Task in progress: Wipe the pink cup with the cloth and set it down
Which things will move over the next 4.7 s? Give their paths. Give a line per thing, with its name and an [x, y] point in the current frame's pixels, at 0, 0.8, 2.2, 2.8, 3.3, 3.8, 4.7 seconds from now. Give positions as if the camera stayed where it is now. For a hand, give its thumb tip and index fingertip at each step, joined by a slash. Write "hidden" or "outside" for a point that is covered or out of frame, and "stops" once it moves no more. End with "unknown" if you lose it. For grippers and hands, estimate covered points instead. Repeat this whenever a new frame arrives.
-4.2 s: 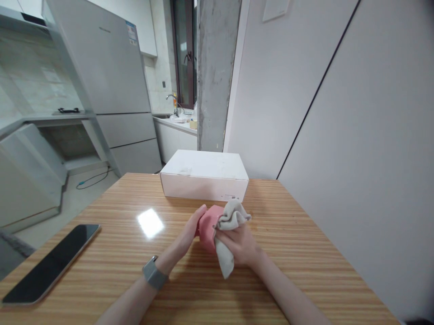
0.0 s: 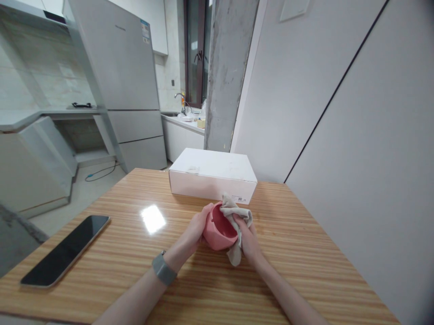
pink faceted cup: [220, 228] [225, 235] [220, 237] [224, 222] [223, 233] [224, 222] [221, 219]
light grey cloth: [237, 224] [239, 213] [235, 226] [242, 216] [236, 214] [242, 213] [239, 209]
left hand: [212, 204]/[222, 210] [217, 210]/[227, 221] [217, 209]/[225, 214] [218, 209]/[226, 212] [215, 209]/[224, 217] [214, 206]/[228, 211] [214, 205]/[221, 199]
right hand: [234, 213]/[230, 208] [237, 210]/[233, 207] [231, 222]/[223, 211] [242, 210]/[236, 208] [237, 210]/[233, 210] [243, 213]/[238, 208] [239, 207]/[231, 209]

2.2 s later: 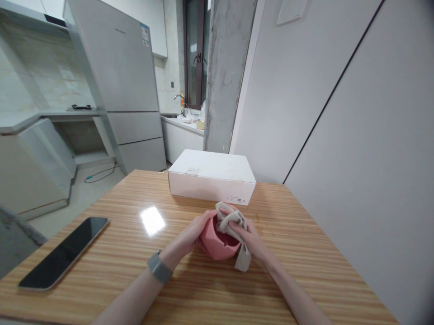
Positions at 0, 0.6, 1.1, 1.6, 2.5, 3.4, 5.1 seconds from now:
pink faceted cup: [219, 238] [222, 223] [222, 234] [223, 223] [220, 220] [222, 227] [226, 226]
light grey cloth: [234, 227] [241, 217] [234, 215] [241, 214] [237, 210] [237, 211] [238, 208]
left hand: [216, 210]/[224, 215] [216, 209]/[225, 213] [214, 210]/[223, 218] [213, 207]/[227, 212] [213, 206]/[220, 200] [211, 207]/[225, 217] [215, 210]/[225, 214]
right hand: [230, 223]/[222, 212] [241, 210]/[235, 209] [236, 211]/[232, 211] [242, 214]/[237, 209] [238, 208]/[230, 210] stops

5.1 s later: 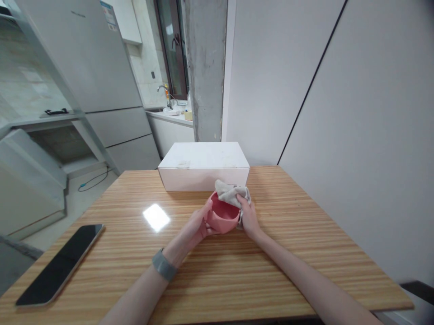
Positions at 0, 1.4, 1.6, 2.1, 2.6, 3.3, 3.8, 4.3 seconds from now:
pink faceted cup: [223, 213] [221, 211] [218, 205] [222, 220] [221, 210] [217, 206] [222, 226] [213, 207]
light grey cloth: [233, 194] [236, 195] [236, 196] [231, 195] [235, 195] [231, 194] [228, 201] [227, 196]
left hand: [211, 200]/[221, 202] [209, 200]/[215, 206] [214, 204]/[216, 201] [213, 203]/[220, 205] [209, 199]/[217, 201] [210, 200]/[212, 201] [213, 204]/[223, 210] [207, 197]/[213, 190]
right hand: [236, 194]/[228, 196] [238, 194]/[232, 194] [238, 196]/[232, 194] [236, 193]/[231, 195] [238, 194]/[231, 194] [233, 198]/[229, 192] [229, 199]/[223, 194] [230, 206]/[224, 194]

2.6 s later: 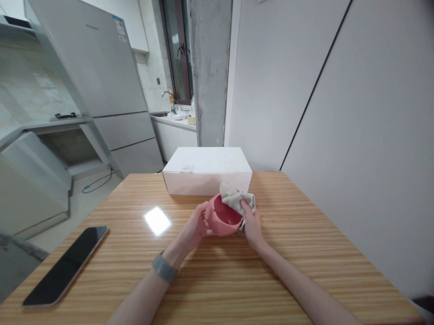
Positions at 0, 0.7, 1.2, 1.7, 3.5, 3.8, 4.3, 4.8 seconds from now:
pink faceted cup: [224, 216] [219, 211] [225, 232] [216, 212] [211, 222] [210, 214] [223, 218] [215, 207]
light grey cloth: [238, 200] [233, 200] [230, 206] [230, 202] [226, 213] [243, 200] [238, 201] [236, 212]
left hand: [212, 204]/[220, 206] [213, 205]/[215, 206] [216, 209]/[226, 215] [210, 202]/[216, 195] [209, 200]/[214, 196] [197, 198]/[204, 195] [211, 204]/[216, 200] [205, 202]/[198, 187]
right hand: [240, 200]/[234, 199] [236, 204]/[231, 197] [232, 205]/[226, 200] [233, 211]/[227, 199] [226, 229]/[218, 208] [253, 194]/[246, 187] [237, 196]/[224, 199] [236, 200]/[226, 195]

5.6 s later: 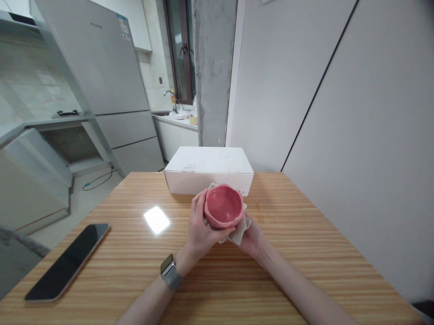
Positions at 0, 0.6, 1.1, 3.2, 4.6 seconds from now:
pink faceted cup: [224, 207] [223, 206] [215, 205] [288, 216] [283, 214]
light grey cloth: [238, 226] [243, 216] [257, 211] [316, 276] [324, 275]
left hand: [233, 227]/[208, 189] [229, 221]/[208, 193] [224, 219]/[201, 191] [293, 241]/[270, 204] [207, 269]/[208, 279]
right hand: [234, 206]/[228, 203] [237, 199]/[224, 198] [267, 200]/[253, 193] [322, 239]/[320, 228] [227, 273]/[230, 287]

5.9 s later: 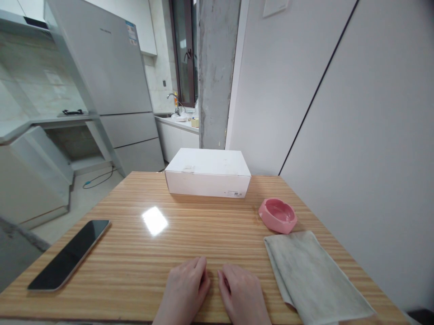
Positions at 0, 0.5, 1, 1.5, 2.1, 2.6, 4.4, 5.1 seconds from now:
pink faceted cup: [278, 216] [278, 216] [278, 216] [278, 216] [278, 216] [278, 216] hidden [170, 201]

